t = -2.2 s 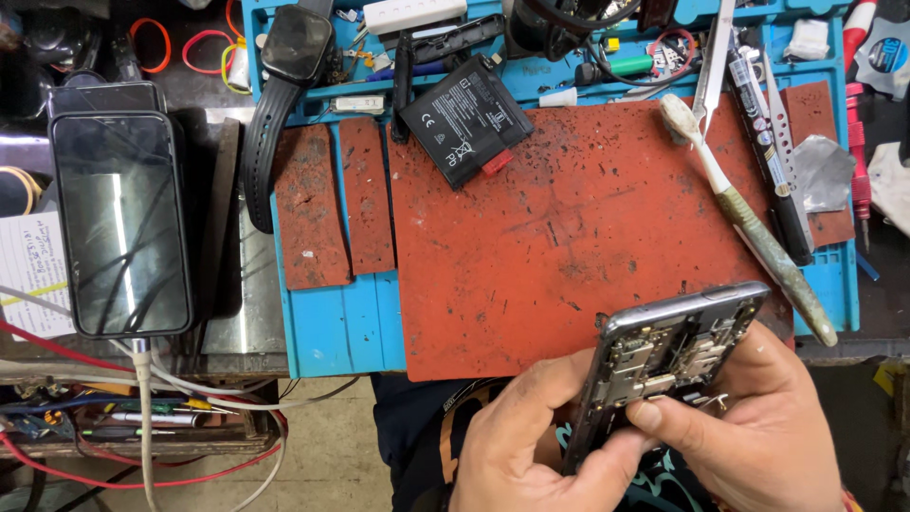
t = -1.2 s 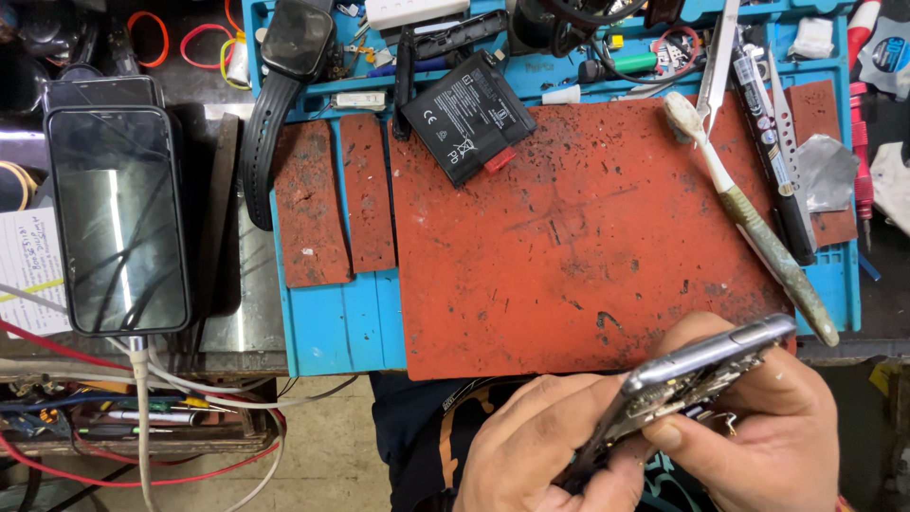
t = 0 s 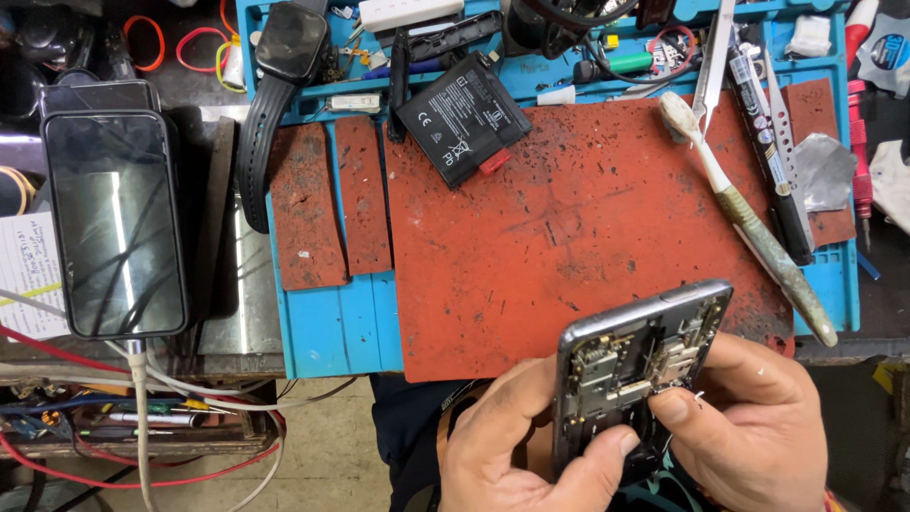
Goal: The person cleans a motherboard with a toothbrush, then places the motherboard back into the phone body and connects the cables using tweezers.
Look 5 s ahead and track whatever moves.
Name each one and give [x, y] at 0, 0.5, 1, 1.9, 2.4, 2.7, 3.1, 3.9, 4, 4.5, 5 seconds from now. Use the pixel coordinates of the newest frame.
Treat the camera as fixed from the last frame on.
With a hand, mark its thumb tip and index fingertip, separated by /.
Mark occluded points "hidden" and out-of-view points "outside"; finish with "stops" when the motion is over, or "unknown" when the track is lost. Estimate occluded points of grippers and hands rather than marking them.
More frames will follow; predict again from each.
opened phone body with motherboard: [633, 391] [641, 398] [647, 393] [560, 306] [563, 298] [559, 296] [559, 298] [558, 304] [558, 305] [560, 305] [554, 300]
left hand: [617, 437]/[589, 350] [623, 434]/[598, 371] [627, 437]/[614, 368] [521, 317]/[509, 236] [628, 410]/[590, 281] [618, 407]/[586, 286] [600, 400]/[567, 275] [556, 364]/[559, 311] [557, 355]/[545, 325] [568, 327]/[564, 289] [556, 340]/[582, 306]
right hand: [666, 399]/[663, 339] [668, 405]/[664, 364] [674, 396]/[672, 357] [705, 364]/[716, 318] [681, 335]/[703, 299] [657, 325]/[668, 285] [625, 342]/[626, 309] [626, 346]/[630, 316] [627, 347]/[631, 316] [631, 344]/[639, 316] [884, 246]/[877, 232]

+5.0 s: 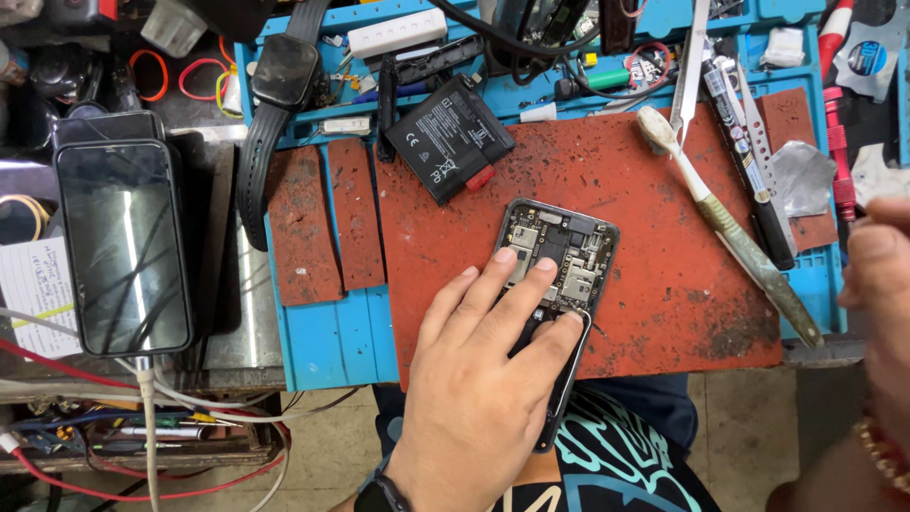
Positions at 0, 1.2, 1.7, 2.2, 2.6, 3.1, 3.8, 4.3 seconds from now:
metal tweezers: [692, 54] [673, 46] [713, 184] [762, 356] [734, 390] [724, 406] [724, 390] [726, 388]
left hand: [548, 352]/[572, 319] [588, 379]/[567, 326] [587, 382]/[569, 331] [593, 394]/[561, 345] [595, 410]/[560, 351] stops
right hand: [870, 250]/[863, 235] [649, 77]/[689, 96] [793, 75]/[787, 91] [709, 388]/[739, 339] [666, 397]/[701, 389] [647, 405]/[686, 397] [647, 385]/[693, 385] [648, 380]/[692, 380]

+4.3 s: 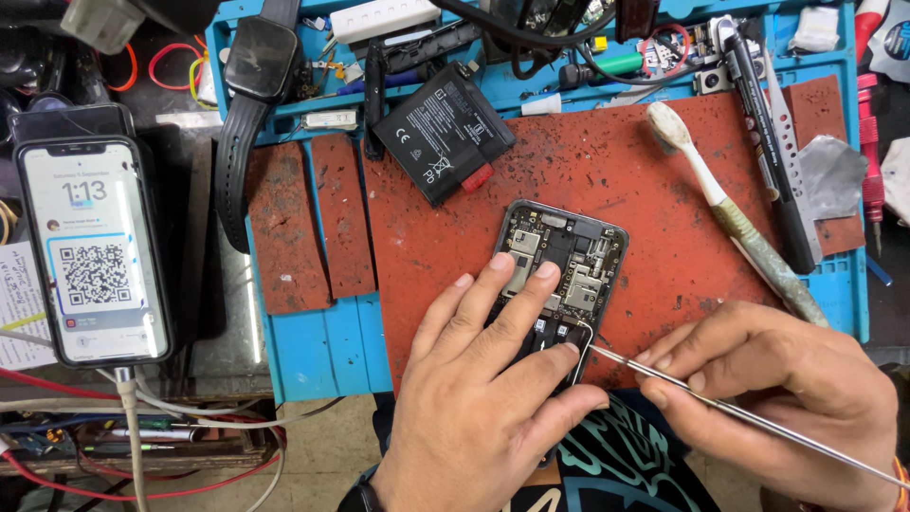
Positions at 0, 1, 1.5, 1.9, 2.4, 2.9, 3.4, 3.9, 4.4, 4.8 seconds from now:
opened phone body with motherboard: [547, 310] [551, 310] [550, 318] stops
metal tweezers: [751, 418] [801, 387] [771, 392] [713, 380] [716, 370] [687, 366] [754, 380] [728, 383] [695, 385] [688, 379]
left hand: [600, 415]/[566, 358] [603, 409]/[586, 327] [603, 398]/[584, 320] [606, 398]/[587, 324] [610, 398]/[596, 333] [613, 395]/[593, 309] [610, 394]/[592, 311] [576, 391]/[575, 321] [577, 403]/[585, 344] [578, 406]/[584, 345]
right hand: [658, 389]/[707, 392] [760, 337]/[753, 318] [712, 329]/[701, 305] [666, 291]/[639, 234] [664, 289]/[633, 249] [644, 302]/[617, 258] [691, 288]/[678, 260] [663, 318]/[647, 304] [641, 340]/[615, 319] [633, 340]/[609, 316]

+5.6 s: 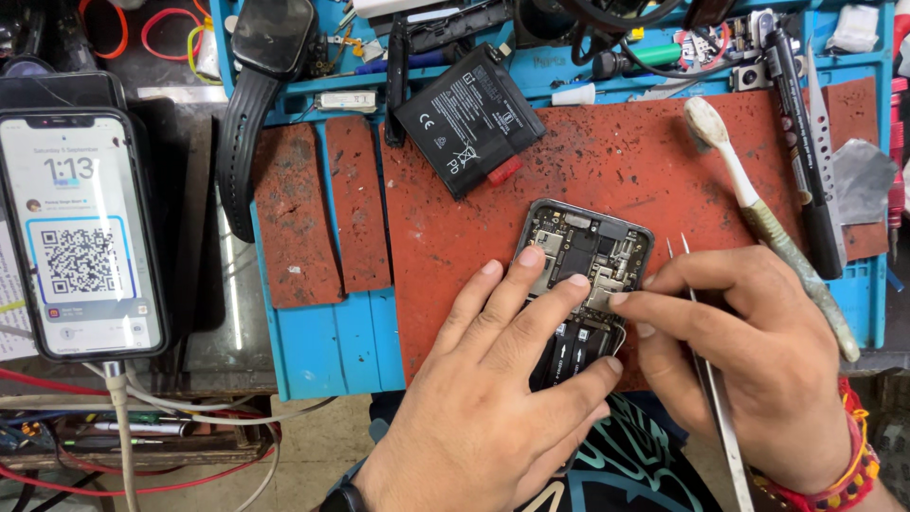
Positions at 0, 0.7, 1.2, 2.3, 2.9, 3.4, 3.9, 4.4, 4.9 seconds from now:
metal tweezers: [711, 378] [704, 378] [699, 378] [710, 385] [721, 386] [765, 391] [741, 393] stops
left hand: [596, 419]/[610, 374] [609, 417]/[611, 344] [609, 415]/[610, 340] [610, 417]/[617, 339] [609, 418]/[613, 336] stops
right hand: [646, 325]/[630, 297] [646, 334]/[625, 304] [641, 336]/[617, 305] [652, 323]/[635, 298] [671, 327]/[651, 305] [687, 364]/[728, 364] [657, 372]/[683, 367] stops

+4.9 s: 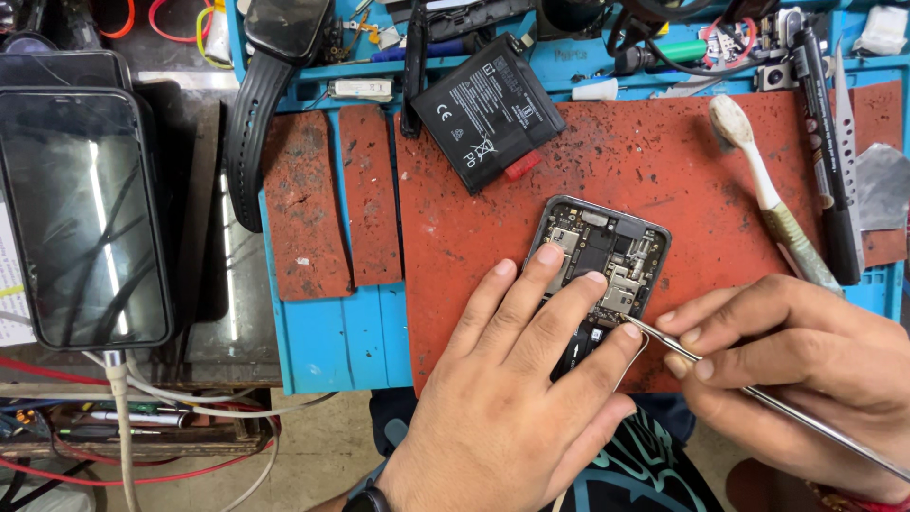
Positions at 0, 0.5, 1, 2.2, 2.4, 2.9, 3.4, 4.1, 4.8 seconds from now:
metal tweezers: [771, 400] [771, 399] [772, 383] [821, 379] [823, 369] [815, 384] [798, 405] [780, 454] [786, 429]
left hand: [631, 424]/[632, 338] [630, 420]/[628, 332] [627, 421]/[629, 333] [632, 423]/[597, 382] [646, 463]/[593, 367] [639, 431]/[590, 362] [644, 386]/[590, 347] [648, 382]/[595, 333] [639, 376]/[600, 357]
right hand: [681, 375]/[709, 370] [682, 374]/[707, 366] [684, 370]/[705, 361] [741, 355]/[791, 352] [757, 336]/[798, 337] [735, 345]/[776, 345] [711, 385]/[740, 390] [681, 447]/[709, 442] [694, 427]/[713, 412]

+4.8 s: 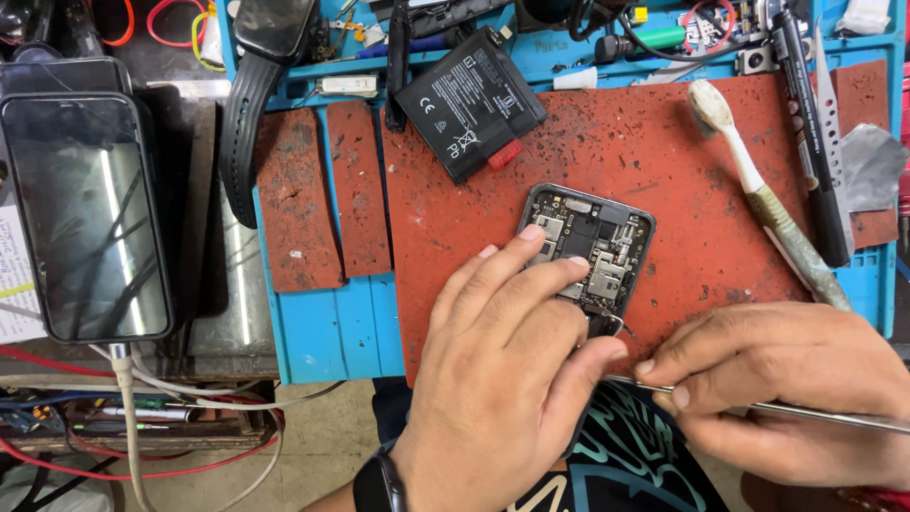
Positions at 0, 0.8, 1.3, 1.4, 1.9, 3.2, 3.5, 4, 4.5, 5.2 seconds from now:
metal tweezers: [761, 407] [768, 368] [728, 384] [716, 377] [710, 360] [686, 360] [663, 365] [675, 362] [680, 354] [742, 390]
left hand: [614, 356]/[576, 338] [607, 402]/[602, 357] [606, 400]/[592, 376] [605, 399]/[595, 376] [606, 397]/[604, 341] [608, 396]/[606, 343] [603, 399]/[600, 350] stops
right hand: [674, 409]/[689, 392] [689, 365]/[696, 352] [654, 372]/[635, 356] [643, 365]/[619, 345] [646, 342]/[622, 311] [636, 340]/[606, 299] [620, 356]/[594, 306] [622, 344]/[599, 306] [632, 345]/[607, 311] [677, 373]/[716, 371]

